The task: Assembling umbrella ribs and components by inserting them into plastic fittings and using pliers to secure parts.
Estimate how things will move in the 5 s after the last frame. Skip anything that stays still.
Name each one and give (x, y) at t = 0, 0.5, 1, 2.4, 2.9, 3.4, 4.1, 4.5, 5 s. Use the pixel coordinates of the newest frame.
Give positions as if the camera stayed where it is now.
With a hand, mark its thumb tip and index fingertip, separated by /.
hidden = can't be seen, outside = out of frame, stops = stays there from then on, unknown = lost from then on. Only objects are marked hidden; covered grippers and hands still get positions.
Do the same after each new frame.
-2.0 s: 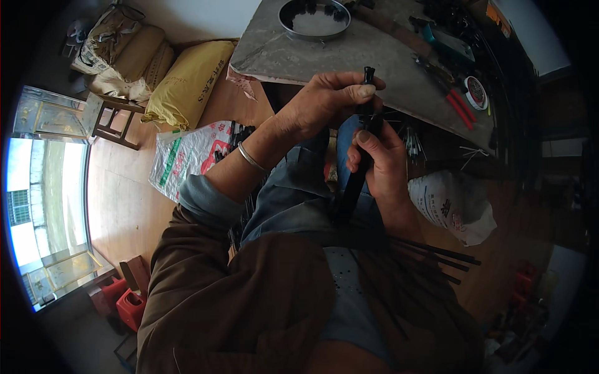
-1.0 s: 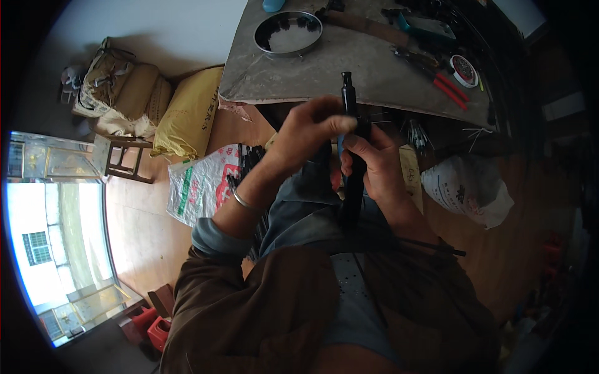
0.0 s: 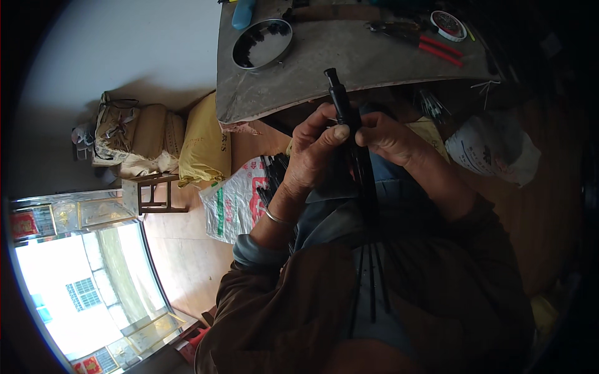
black umbrella shaft with ribs: (358, 148) (364, 134) (348, 125) (336, 131) (334, 133) (330, 133) (336, 134) (341, 130) (343, 130)
left hand: (346, 129)/(351, 109) (337, 118)/(317, 82) (345, 95)/(338, 82) (325, 108)/(323, 96) (328, 108)/(325, 97) (325, 107)/(324, 100) (331, 112)/(333, 102) (325, 100)/(340, 94) (329, 100)/(351, 99)
right hand: (354, 133)/(344, 134) (357, 120)/(348, 118) (339, 103)/(337, 87) (334, 116)/(336, 124) (331, 122)/(337, 129) (328, 127)/(338, 130) (334, 120)/(342, 127) (343, 119)/(348, 114) (341, 123)/(337, 104)

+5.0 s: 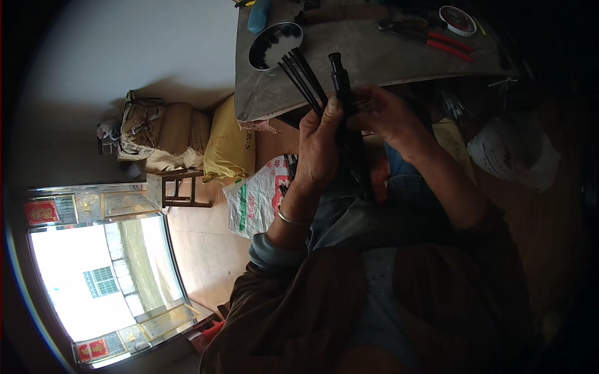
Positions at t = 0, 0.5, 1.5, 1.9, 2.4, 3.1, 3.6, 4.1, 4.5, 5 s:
black umbrella shaft with ribs: (349, 126) (353, 126) (334, 125) (332, 124) (342, 123) (335, 123) (340, 124) (339, 122) (350, 123) (345, 126)
red-handled pliers: (431, 39) (431, 39) (431, 39) (431, 39) (431, 39) (438, 43) (407, 115) (404, 112) (416, 155) (413, 143)
left hand: (333, 97)/(356, 96) (336, 97)/(365, 101) (321, 94)/(337, 96) (320, 96)/(335, 99) (333, 102)/(345, 88) (320, 98)/(342, 102) (328, 94)/(347, 100) (331, 94)/(350, 100) (347, 96)/(365, 104) (337, 95)/(356, 112)
right hand: (347, 119)/(345, 102) (353, 121)/(347, 100) (356, 105)/(359, 102) (354, 95)/(354, 90) (429, 49)/(431, 45) (430, 48)/(437, 52) (415, 118)/(413, 102) (413, 121)/(411, 109) (421, 179)/(413, 167) (419, 154)/(413, 139)

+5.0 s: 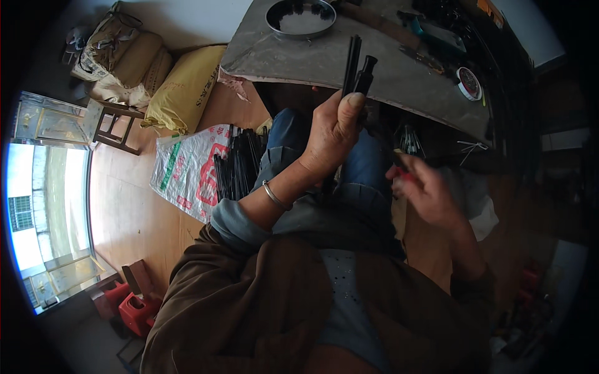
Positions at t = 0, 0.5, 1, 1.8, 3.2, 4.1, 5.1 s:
red-handled pliers: (397, 165) (392, 169) (401, 182) (415, 156) (405, 161) (390, 177) (399, 185)
left hand: (359, 93)/(360, 115) (347, 90)/(362, 113) (357, 96)/(371, 120) (356, 91)/(369, 114) (363, 97)/(363, 109) (358, 98)/(358, 112) (358, 93)/(368, 118)
right hand: (398, 176)/(395, 161) (391, 189)/(384, 180) (406, 193)/(390, 204) (421, 174)/(429, 167) (392, 176)/(407, 149) (382, 192)/(377, 189) (405, 208)/(400, 204)

